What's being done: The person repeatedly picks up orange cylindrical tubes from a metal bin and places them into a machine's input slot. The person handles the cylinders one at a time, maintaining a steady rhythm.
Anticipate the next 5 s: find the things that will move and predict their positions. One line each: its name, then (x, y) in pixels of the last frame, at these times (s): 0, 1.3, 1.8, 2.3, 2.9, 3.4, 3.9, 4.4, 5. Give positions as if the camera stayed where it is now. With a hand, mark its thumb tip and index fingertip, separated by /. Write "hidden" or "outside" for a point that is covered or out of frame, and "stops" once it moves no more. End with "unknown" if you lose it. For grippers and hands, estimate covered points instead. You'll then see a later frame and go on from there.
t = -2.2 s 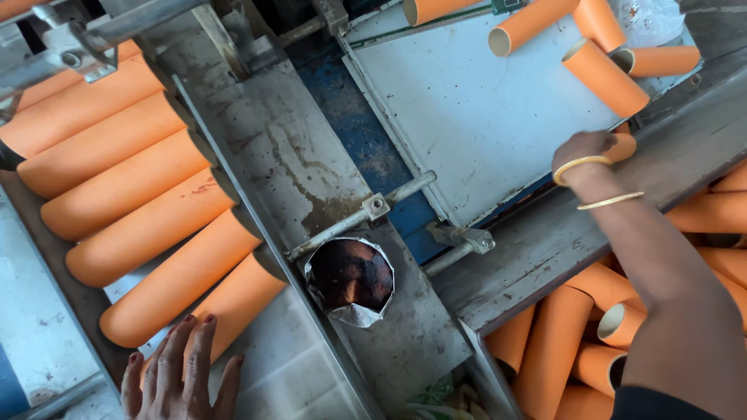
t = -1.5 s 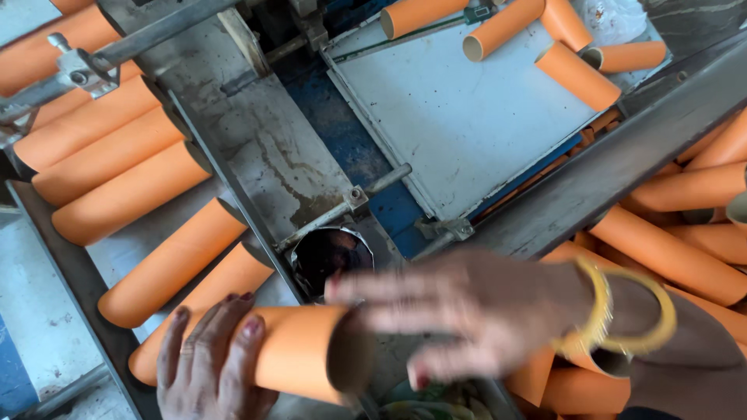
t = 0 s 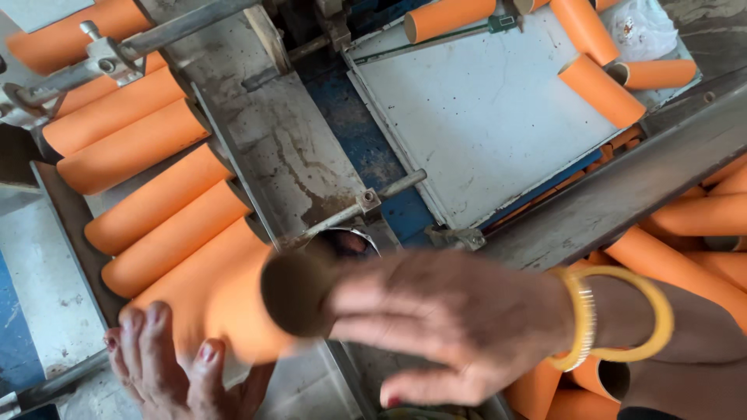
orange cardboard tube: (251, 309) (187, 259) (187, 259) (187, 259) (187, 259) (187, 259) (187, 259) (187, 259) hidden
orange cardboard tube: (451, 16) outside outside (220, 359) outside stops
orange cardboard tube: hidden hidden hidden (702, 385) (716, 390) outside (222, 337) outside outside
orange cardboard tube: hidden hidden hidden (591, 409) (591, 409) (591, 409) (605, 401) outside (213, 331)
left hand: (274, 332)/(205, 341) (252, 319)/(217, 289) (298, 366)/(233, 354) (240, 309)/(225, 259) (267, 402)/(247, 358) outside (242, 314)/(216, 281) outside/(329, 414) (237, 320)/(211, 272)
right hand: (388, 384)/(345, 314) (470, 37)/(481, 11) outside/(324, 392) (571, 309)/(581, 250) (598, 294)/(605, 289) outside (566, 402)/(589, 355) outside outside

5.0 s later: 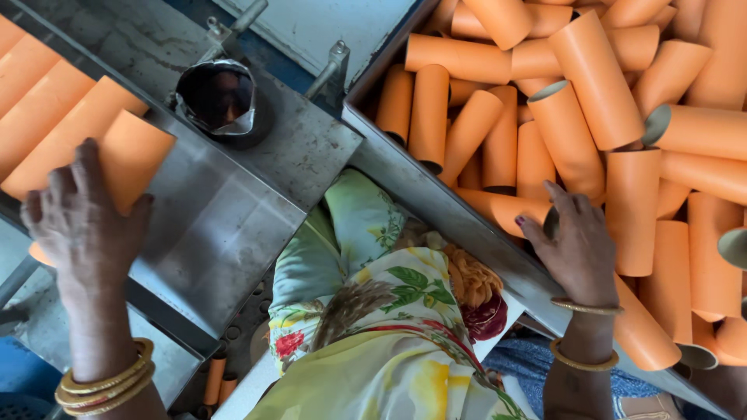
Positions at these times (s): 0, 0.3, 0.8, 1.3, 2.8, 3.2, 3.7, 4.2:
orange cardboard tube: (111, 181) (110, 169) (42, 140) stops
orange cardboard tube: (504, 212) (506, 208) (385, 244) (110, 174) (42, 136) stops
orange cardboard tube: (469, 134) (469, 134) (469, 134) (470, 142) (122, 174) (69, 168) stops
orange cardboard tube: (428, 117) (428, 117) (428, 117) (428, 117) (430, 110) (481, 113) (201, 188) (135, 171)
orange cardboard tube: hidden hidden hidden hidden hidden hidden (399, 100) (412, 120)
left hand: (149, 209)/(87, 148) (153, 198)/(101, 155) (361, 271)/(374, 210) (143, 202)/(87, 150) (136, 206)/(90, 168) (270, 220)/(235, 165) (224, 213)/(185, 149) (169, 211)/(117, 159)
right hand: (520, 221)/(551, 184) (516, 224)/(551, 183) (439, 278)/(465, 201) (471, 121)/(477, 90) (440, 156)/(433, 126) (551, 139)/(545, 114) (414, 132)/(410, 109) (431, 133)/(409, 108)

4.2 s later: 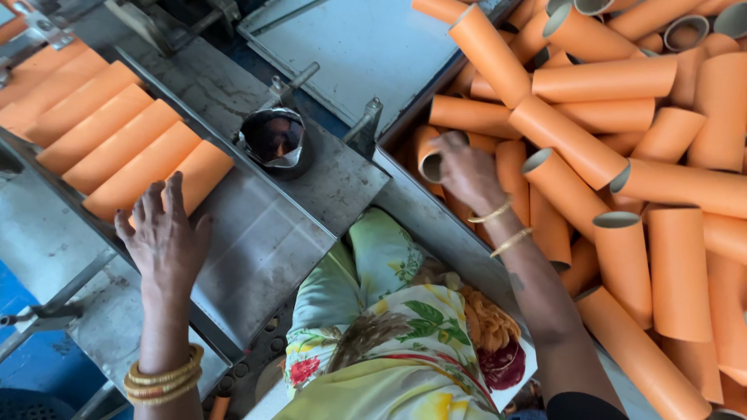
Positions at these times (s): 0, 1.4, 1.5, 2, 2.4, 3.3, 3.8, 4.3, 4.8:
orange cardboard tube: (432, 154) (295, 152) (295, 152) (295, 152) hidden hidden hidden hidden hidden
orange cardboard tube: hidden (625, 231) (511, 248) (264, 180) (195, 164) (197, 145) hidden hidden hidden
orange cardboard tube: hidden (705, 304) (705, 304) (658, 332) (661, 293) (207, 184) (284, 157) stops
orange cardboard tube: hidden hidden (727, 212) (727, 212) (727, 212) (665, 233) (578, 259) (298, 200) (236, 182)
orange cardboard tube: hidden (738, 168) (738, 168) (738, 168) (738, 168) (738, 168) (738, 168) (661, 214) (681, 212)
left hand: (210, 221)/(175, 173) (298, 219)/(272, 156) (391, 287)/(396, 219) (249, 218)/(233, 173) (200, 208)/(165, 182) (201, 229)/(167, 189) (367, 288)/(359, 219) (267, 234)/(255, 183) (236, 226)/(207, 190)
right hand: (449, 167)/(429, 143) (604, 255)/(671, 235) (519, 311)/(572, 267) (581, 284)/(616, 250) (618, 286)/(659, 252) (631, 254)/(697, 228) (524, 295)/(589, 241) (627, 212)/(691, 187) (696, 237)/(729, 236)

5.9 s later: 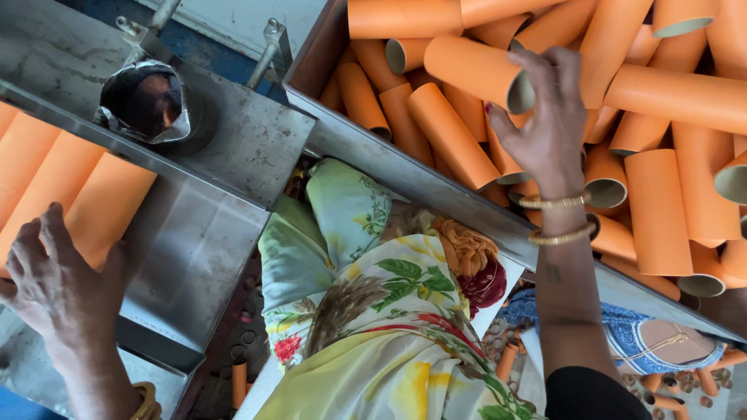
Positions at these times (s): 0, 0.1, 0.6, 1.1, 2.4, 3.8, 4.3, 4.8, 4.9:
orange cardboard tube: (103, 216) (102, 217) (49, 207) (49, 207) hidden hidden hidden hidden hidden
orange cardboard tube: (479, 72) (486, 77) (282, 239) (100, 218) (34, 217) (34, 217) hidden hidden hidden
pair of orange cardboard tubes: hidden hidden (474, 128) (482, 121) (138, 248) outside stops
orange cardboard tube: hidden hidden hidden hidden (446, 99) (253, 268) (137, 241) (125, 238) (125, 236)
left hand: (122, 250)/(57, 220) (152, 248)/(78, 213) (267, 270)/(253, 210) (110, 268)/(60, 245) (209, 275)/(136, 218) (277, 296)/(211, 235) (172, 270)/(110, 238) (159, 257)/(110, 237) (161, 253)/(113, 233)
right hand: (495, 109)/(519, 59) (500, 126)/(537, 84) (455, 225)/(467, 179) (497, 173)/(517, 133) (204, 211)/(178, 203) (299, 280)/(267, 219) outside (551, 4)/outside (549, 22)/(565, 6)

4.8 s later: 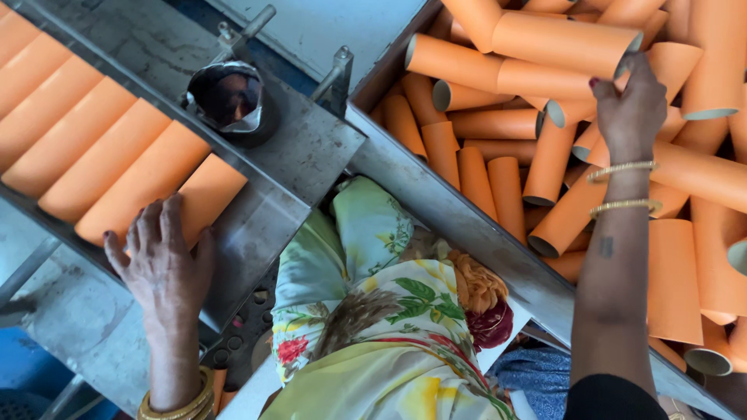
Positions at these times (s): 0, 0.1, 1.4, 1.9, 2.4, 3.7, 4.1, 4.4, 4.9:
orange cardboard tube: (196, 204) (198, 202) (136, 186) (136, 186) (136, 186) hidden hidden hidden hidden
orange cardboard tube: (566, 44) (561, 46) (188, 210) (154, 200) (154, 200) hidden hidden hidden hidden
orange cardboard tube: hidden hidden (391, 213) (254, 231) (202, 223) (197, 220) (167, 224) stops
orange cardboard tube: hidden hidden (441, 146) (450, 148) (457, 148) (492, 89) (351, 256) (209, 231) (192, 220)
orange cardboard tube: hidden hidden hidden hidden hidden (466, 30) (466, 30) (466, 30) (449, 48)
left hand: (207, 231)/(173, 203) (210, 228)/(177, 201) (241, 251)/(192, 206) (257, 265)/(214, 209) (218, 253)/(172, 211) (238, 243)/(190, 196) (324, 276)/(285, 216) (231, 252)/(181, 201) (206, 243)/(164, 209)
right hand: (600, 78)/(622, 64) (596, 93)/(613, 81) (453, 216)/(456, 211) (409, 141)/(404, 121) (444, 139)/(450, 124) (470, 128)/(490, 92) (387, 328)/(377, 281) (412, 154)/(413, 120) (435, 65)/(431, 24)

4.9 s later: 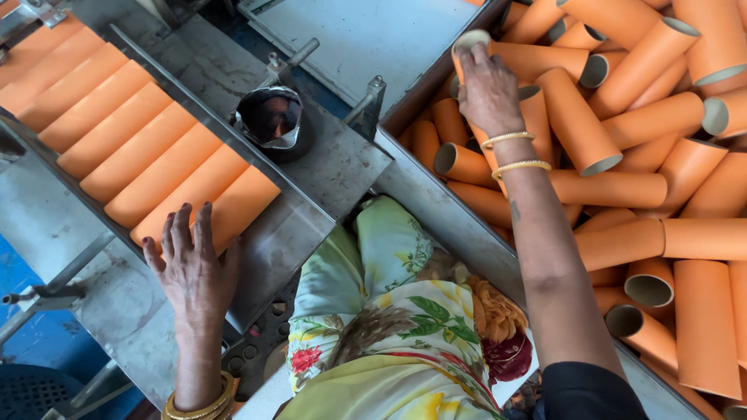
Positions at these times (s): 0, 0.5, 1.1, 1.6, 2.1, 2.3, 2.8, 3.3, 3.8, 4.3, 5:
orange cardboard tube: (228, 216) (219, 216) (186, 179) (186, 179) (186, 179) (186, 179) (186, 179) (186, 179) (186, 179) (186, 179) hidden
orange cardboard tube: (476, 76) (505, 92) (293, 224) (233, 207) (227, 212) (187, 169) stops
pair of orange cardboard tubes: hidden hidden (545, 135) (544, 125) (537, 127) (406, 201) (246, 236) (241, 222) (231, 194) stops
orange cardboard tube: (469, 167) (469, 167) (469, 167) (469, 167) (469, 167) (469, 167) (469, 167) (468, 158) (482, 164) (282, 239) (262, 234)
orange cardboard tube: hidden hidden hidden hidden hidden (588, 175) (588, 175) (588, 175) (588, 175) (588, 175) (527, 165)
left hand: (236, 240)/(203, 205) (263, 244)/(229, 204) (277, 266)/(256, 203) (234, 239)/(200, 203) (229, 226)/(196, 202) (216, 225)/(188, 199) (276, 276)/(229, 213) (267, 261)/(228, 215) (326, 276)/(293, 217) (288, 273)/(264, 211) (298, 271)/(271, 224)
right hand: (462, 91)/(460, 53) (513, 131)/(525, 126) (538, 200)/(571, 157) (578, 153)/(577, 134) (598, 148)/(585, 140) (488, 210)/(493, 203) (305, 207)/(292, 209) (461, 168)/(449, 147) (509, 206)/(528, 196) (519, 205)/(536, 174) (547, 199)/(547, 193)

